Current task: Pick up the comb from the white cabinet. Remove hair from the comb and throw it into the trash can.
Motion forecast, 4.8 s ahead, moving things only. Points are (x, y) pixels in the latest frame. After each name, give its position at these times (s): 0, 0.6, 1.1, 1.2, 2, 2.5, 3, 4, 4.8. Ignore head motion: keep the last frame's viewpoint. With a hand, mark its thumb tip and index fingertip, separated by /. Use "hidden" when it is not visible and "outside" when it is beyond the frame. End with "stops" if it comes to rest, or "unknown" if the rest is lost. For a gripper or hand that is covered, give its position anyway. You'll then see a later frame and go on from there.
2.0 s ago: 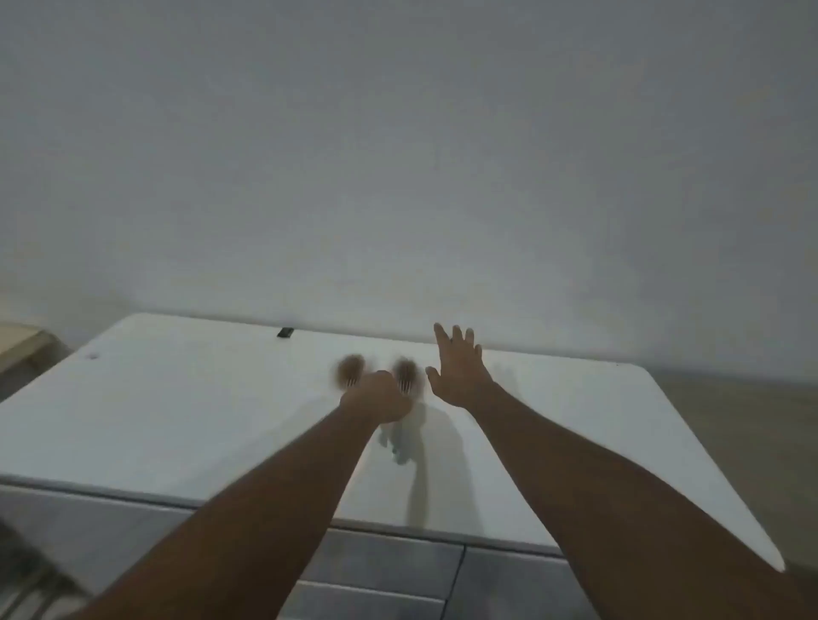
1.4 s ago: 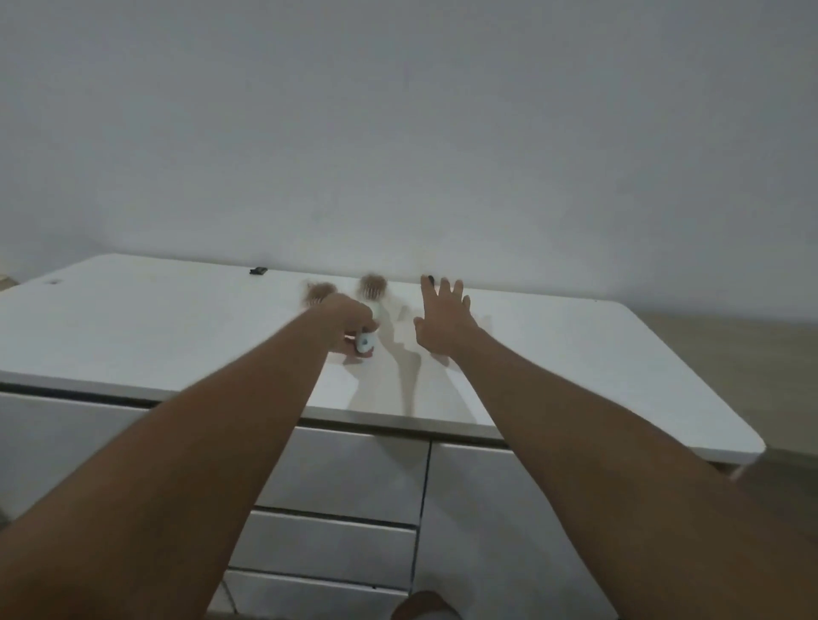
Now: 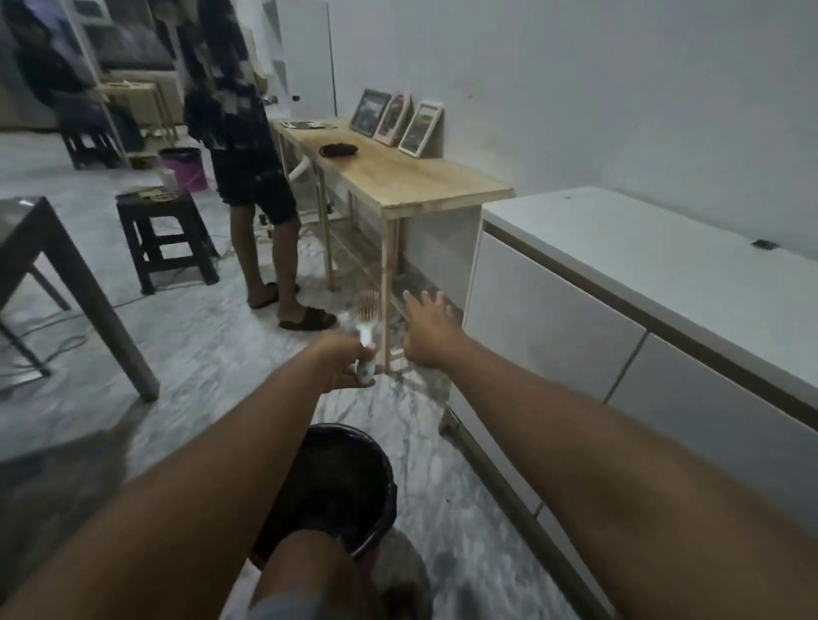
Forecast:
mint green hairbrush: (367, 336) (347, 410) (311, 445) (303, 457) (294, 499) (293, 504) (295, 501) (282, 509) (276, 512)
left hand: (375, 354)/(366, 352) (358, 432)/(352, 438) (326, 463)/(323, 465) (317, 476)/(314, 474) (299, 519)/(306, 509) (295, 524)/(304, 517) (299, 517)/(308, 513) (285, 524)/(294, 518) (284, 531)/(292, 518)
right hand: (408, 332)/(411, 291) (376, 396)/(379, 359) (335, 435)/(335, 401) (327, 433)/(328, 404) (302, 479)/(305, 475) (334, 436)/(330, 437) (302, 463)/(306, 456) (326, 488)/(333, 463) (332, 427)/(329, 430)

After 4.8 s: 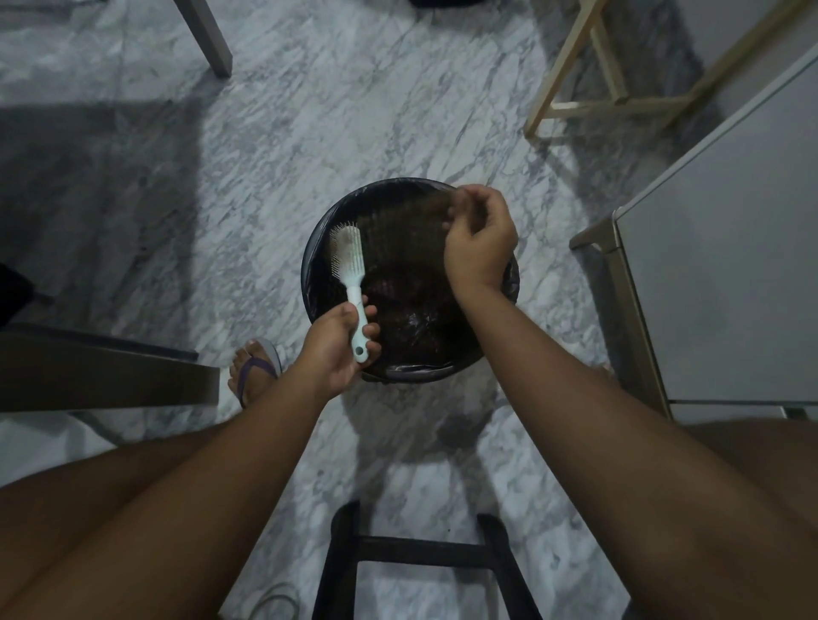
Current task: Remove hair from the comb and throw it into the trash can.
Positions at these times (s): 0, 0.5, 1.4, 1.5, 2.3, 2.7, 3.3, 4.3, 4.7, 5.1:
mint green hairbrush: (353, 288) (375, 283) (377, 278) (381, 277) (386, 290) (385, 284) (398, 283) (373, 282) (394, 281) (383, 278)
left hand: (359, 315)/(371, 302) (374, 308)/(390, 300) (380, 308)/(397, 298) (380, 304)/(396, 293) (382, 315)/(398, 312) (382, 311)/(395, 301) (395, 310)/(407, 298) (373, 306)/(386, 298) (389, 309)/(403, 297) (381, 304)/(395, 295)
right hand: (462, 196)/(456, 199) (404, 272)/(425, 219) (483, 218)/(475, 213) (449, 271)/(451, 259) (434, 213)/(429, 218) (445, 268)/(454, 247) (397, 240)/(403, 232) (451, 214)/(448, 210) (403, 246)/(428, 221) (411, 228)/(422, 247)

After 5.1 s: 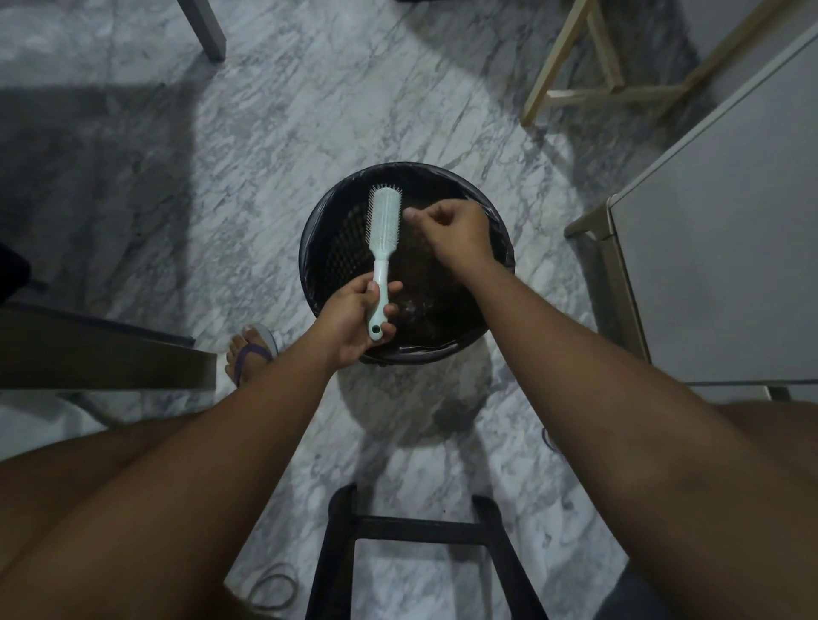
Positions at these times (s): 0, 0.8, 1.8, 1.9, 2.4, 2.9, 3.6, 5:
mint green hairbrush: (381, 261) (388, 260) (399, 268) (401, 266) (401, 272) (390, 258) (377, 258) (395, 276)
left hand: (379, 286)/(392, 278) (385, 288)/(398, 277) (394, 296)/(409, 284) (395, 295)/(410, 283) (393, 300)/(405, 288) (386, 287)/(401, 278) (375, 287)/(388, 276) (390, 303)/(402, 293)
right hand: (408, 210)/(419, 230) (411, 214)/(425, 203) (397, 192)/(406, 190) (409, 182)/(406, 193) (396, 211)/(400, 209) (414, 179)/(422, 233) (434, 253)/(445, 266) (431, 203)/(426, 207)

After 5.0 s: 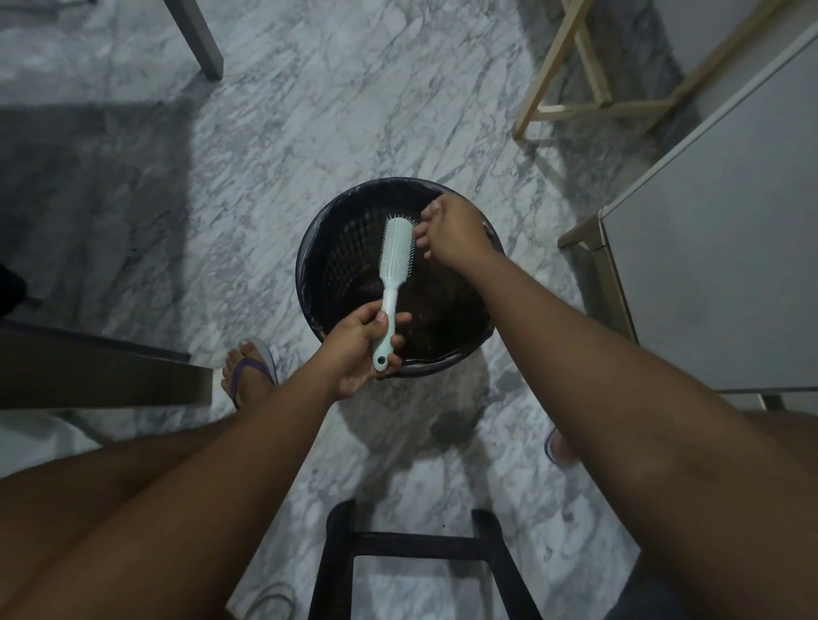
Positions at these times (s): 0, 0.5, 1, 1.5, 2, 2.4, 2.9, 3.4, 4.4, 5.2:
right hand: (426, 217)/(421, 221) (417, 203)/(416, 211) (370, 237)/(395, 207) (417, 188)/(418, 213) (441, 171)/(429, 200) (392, 228)/(400, 226) (435, 210)/(425, 249) (442, 192)/(435, 220) (397, 245)/(404, 256) (405, 208)/(407, 218)

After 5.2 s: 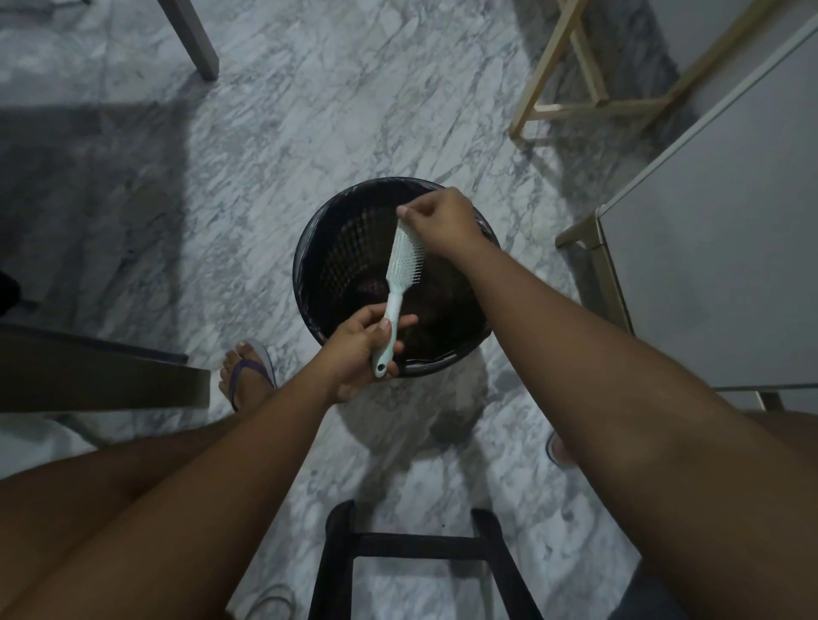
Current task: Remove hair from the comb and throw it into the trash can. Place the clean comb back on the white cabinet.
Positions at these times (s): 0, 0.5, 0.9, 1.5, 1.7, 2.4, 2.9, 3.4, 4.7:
mint green hairbrush: (396, 291) (382, 280) (383, 272) (387, 278) (378, 273) (393, 307) (411, 287) hidden hidden
left hand: (390, 322)/(402, 312) (382, 308)/(393, 298) (384, 297)/(397, 287) (385, 305)/(399, 297) (380, 299)/(396, 290) (393, 331)/(405, 334) (408, 311)/(424, 312) unknown
right hand: (402, 208)/(404, 217) (393, 244)/(399, 248) (399, 244)/(404, 242) (422, 241)/(417, 240) (428, 237)/(432, 228) (399, 272)/(423, 245) (433, 249)/(457, 222) unknown

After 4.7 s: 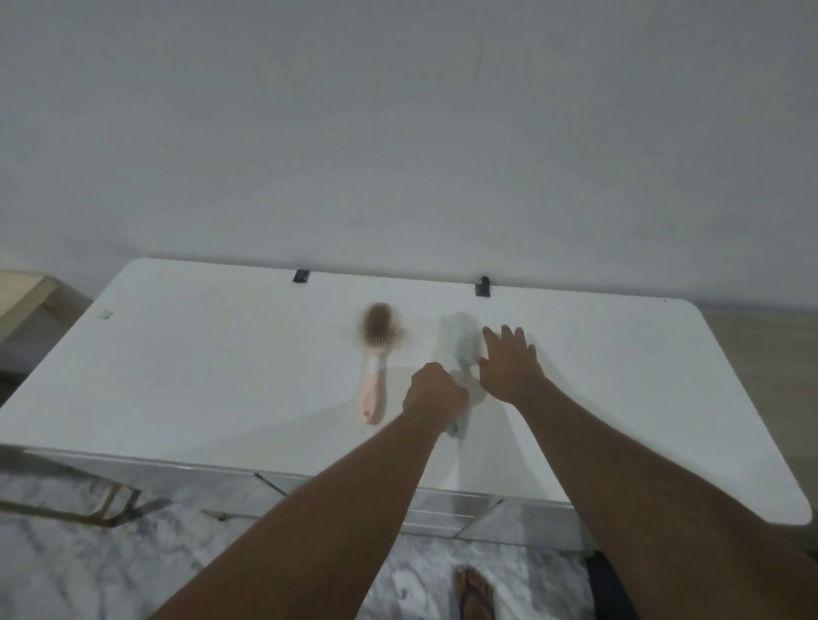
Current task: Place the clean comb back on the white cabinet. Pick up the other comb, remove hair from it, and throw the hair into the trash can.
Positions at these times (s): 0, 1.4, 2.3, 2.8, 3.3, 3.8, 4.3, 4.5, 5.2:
pink hairbrush: (374, 362) (338, 359) outside outside outside outside outside outside outside
left hand: (462, 388)/(453, 392) (347, 379)/(338, 366) outside outside outside outside outside outside outside
right hand: (481, 358)/(488, 331) (385, 364)/(383, 337) outside outside outside outside outside outside outside

